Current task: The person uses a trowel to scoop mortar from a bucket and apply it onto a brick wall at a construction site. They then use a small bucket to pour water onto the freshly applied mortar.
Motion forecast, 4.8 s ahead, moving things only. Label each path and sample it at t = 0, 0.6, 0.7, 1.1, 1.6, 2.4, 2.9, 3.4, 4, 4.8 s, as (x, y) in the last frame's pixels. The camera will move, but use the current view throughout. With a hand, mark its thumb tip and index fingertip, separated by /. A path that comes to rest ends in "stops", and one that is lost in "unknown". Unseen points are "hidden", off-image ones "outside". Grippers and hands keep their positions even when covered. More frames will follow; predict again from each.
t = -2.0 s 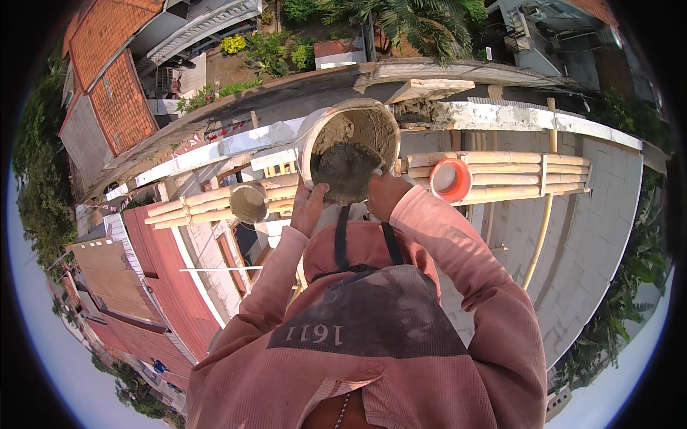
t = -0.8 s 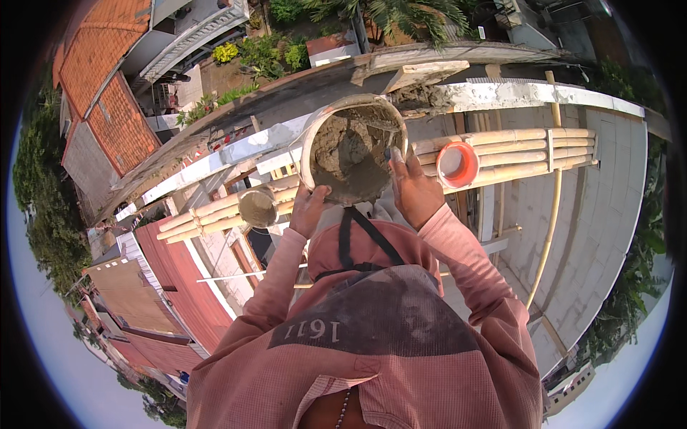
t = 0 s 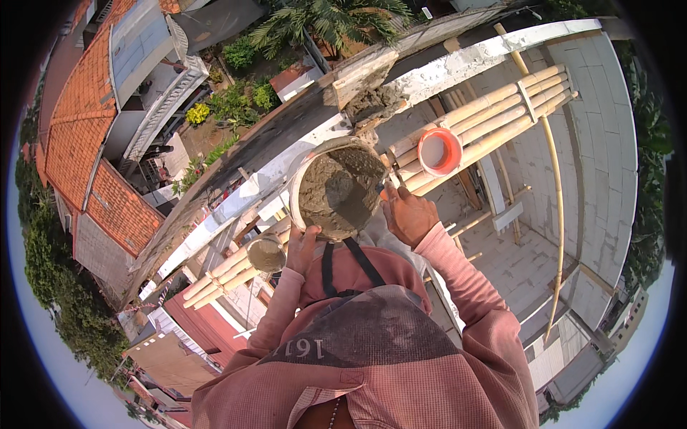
white bucket of mortar: (338, 188) (339, 190) (341, 193) (348, 198) (350, 192) (322, 186) (337, 148) (355, 135) (356, 156) (350, 170)
trowel with orange handle: (380, 184) (369, 209) (369, 213) (366, 221) (364, 215) (324, 214) (321, 174) (347, 144) (349, 174) (356, 190)
empty mortar-stained bucket: (266, 254) (266, 254) (266, 254) (266, 254) (266, 254) (266, 254) (266, 254) (267, 252) (319, 269) (464, 198)
left hand: (315, 229)/(313, 220) (312, 231)/(313, 226) (313, 234)/(314, 228) (313, 224)/(314, 218) (324, 219)/(325, 209) (308, 204)/(305, 196) (326, 160)/(323, 154) (347, 150)/(346, 143) (338, 167)/(338, 162) (330, 188)/(329, 183)
right hand: (387, 210)/(390, 189) (425, 189)/(414, 192) (456, 198)/(438, 199) (436, 243)/(428, 247) (412, 247)/(404, 250) (351, 247)/(347, 249) (297, 253)/(297, 248) (265, 253)/(266, 251) (320, 280)/(332, 280) (456, 213)/(450, 213)

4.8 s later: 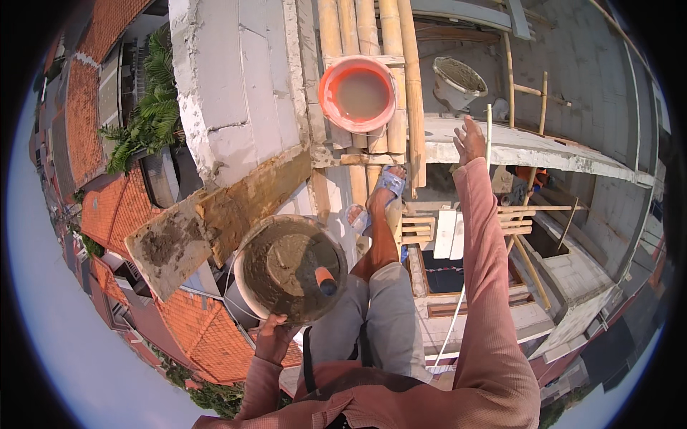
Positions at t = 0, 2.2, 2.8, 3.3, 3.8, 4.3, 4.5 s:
orange water bucket: (357, 94) outside hidden hidden hidden hidden hidden
right hand: (468, 116)/(467, 118) (584, 61)/(580, 61) unknown

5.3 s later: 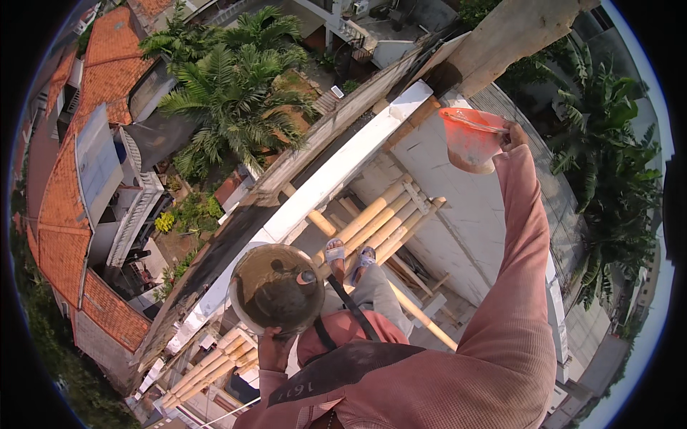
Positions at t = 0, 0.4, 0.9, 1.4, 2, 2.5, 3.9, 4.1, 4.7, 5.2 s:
white bucket of mortar: (276, 290) (276, 294) (281, 283) (289, 279) (294, 279) (290, 264) (339, 280) (339, 274) (334, 272) (337, 230)
trowel with orange handle: (298, 276) (298, 280) (301, 268) (310, 267) (310, 266) (308, 260) (373, 271) (373, 267) (366, 274) (368, 212)
orange water bucket: (473, 138) (473, 116) (487, 133) (492, 121) (516, 148) (538, 213) stops
left hand: (276, 328)/(280, 324) (278, 335)/(282, 326) (282, 324)/(286, 316) (283, 320)/(287, 317) (288, 319)/(294, 310) (275, 305)/(279, 306) (341, 316)/(334, 312) (343, 312)/(333, 306) (338, 309)/(316, 299) (329, 276)/(314, 260)
right hand: (508, 123)/(507, 122) (499, 100)/(496, 103) (521, 135)/(520, 135) (519, 105)/(518, 108) (537, 166)/(536, 166) (538, 239)/(535, 236) (416, 261)/(416, 261) (398, 262)/(395, 265) (371, 279)/(377, 269) (395, 229)/(393, 214)

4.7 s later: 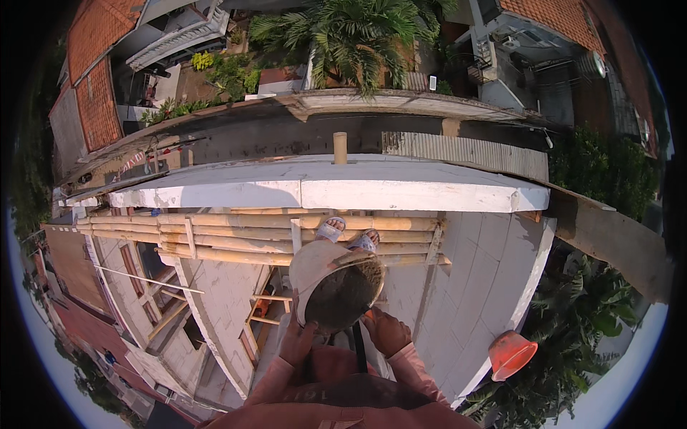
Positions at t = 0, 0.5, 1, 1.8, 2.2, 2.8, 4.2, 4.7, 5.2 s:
white bucket of mortar: (336, 285) (382, 264) (426, 270) (470, 302) (480, 303) (491, 251) (480, 253) (505, 283) (509, 279)
trowel with orange handle: (363, 309) (434, 287) (446, 303) (470, 300) (441, 311) (511, 312) (559, 276) (516, 293) (490, 308)
left hand: (313, 326)/(296, 295) (338, 303)/(334, 272) (375, 296)/(375, 266) (416, 323)/(448, 285) (431, 316)/(457, 278) (455, 270)/(449, 248) (443, 276)/(438, 245) (472, 287)/(477, 251) (472, 286)/(479, 249)
right hand: (365, 320)/(375, 311) (441, 321)/(451, 307) (440, 339)/(446, 324) (466, 322)/(472, 311) (445, 328)/(448, 311) (519, 337)/(511, 330) (557, 299)/(552, 290) (492, 327)/(508, 309) (465, 342)/(486, 320)

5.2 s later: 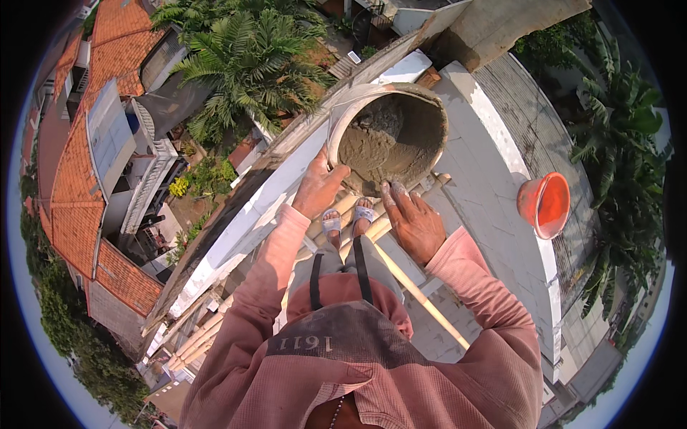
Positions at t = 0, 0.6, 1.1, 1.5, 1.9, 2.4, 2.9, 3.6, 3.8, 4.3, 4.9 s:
white bucket of mortar: (386, 139) (378, 140) (385, 136) (389, 125) (391, 139) (335, 127) (309, 167) (356, 126) (379, 140) (377, 142) (383, 149)
trowel with orange handle: (386, 172) (407, 155) (418, 156) (420, 155) (395, 175) (460, 117) (447, 127) (425, 142) (411, 132) (403, 141) (430, 139)
left hand: (344, 169)/(337, 144) (346, 175)/(336, 136) (345, 168)/(338, 127) (350, 168)/(356, 121) (354, 166)/(350, 128) (309, 163)/(303, 149) (285, 204)/(274, 188) (324, 158)/(318, 138) (333, 162)/(328, 139) (330, 164)/(325, 139) (344, 169)/(340, 132)
right hand: (400, 215)/(393, 182) (416, 203)/(417, 171) (426, 186)/(432, 163) (428, 172)/(435, 162) (402, 188)/(403, 178) (490, 130)/(487, 142) (472, 48)/(472, 46) (462, 166)/(456, 154) (418, 175)/(418, 148) (421, 191)/(413, 162) (432, 192)/(430, 161)

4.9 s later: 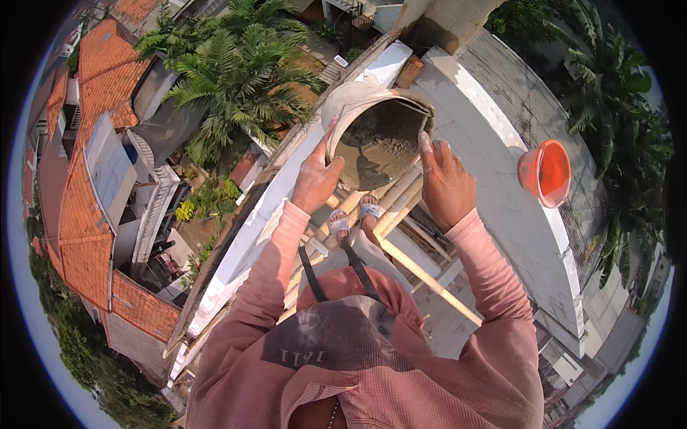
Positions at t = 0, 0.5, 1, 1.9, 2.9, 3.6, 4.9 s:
white bucket of mortar: (377, 136) (381, 131) (382, 123) (369, 111) (317, 148) (362, 119) (333, 125)
trowel with orange handle: (421, 120) (412, 112) (426, 120) (392, 138) (461, 60) (393, 129) (406, 137)
left hand: (342, 160)/(333, 126) (343, 154)/(331, 132) (352, 156)/(348, 116) (341, 147)/(330, 130) (299, 182)/(289, 168) (331, 155)/(320, 135) (312, 169)/(305, 154)
right hand: (430, 171)/(423, 141) (422, 166)/(419, 144) (427, 147)/(430, 137) (421, 162)/(412, 153) (472, 80)/(472, 72) (408, 179)/(402, 152) (439, 159)/(423, 147)

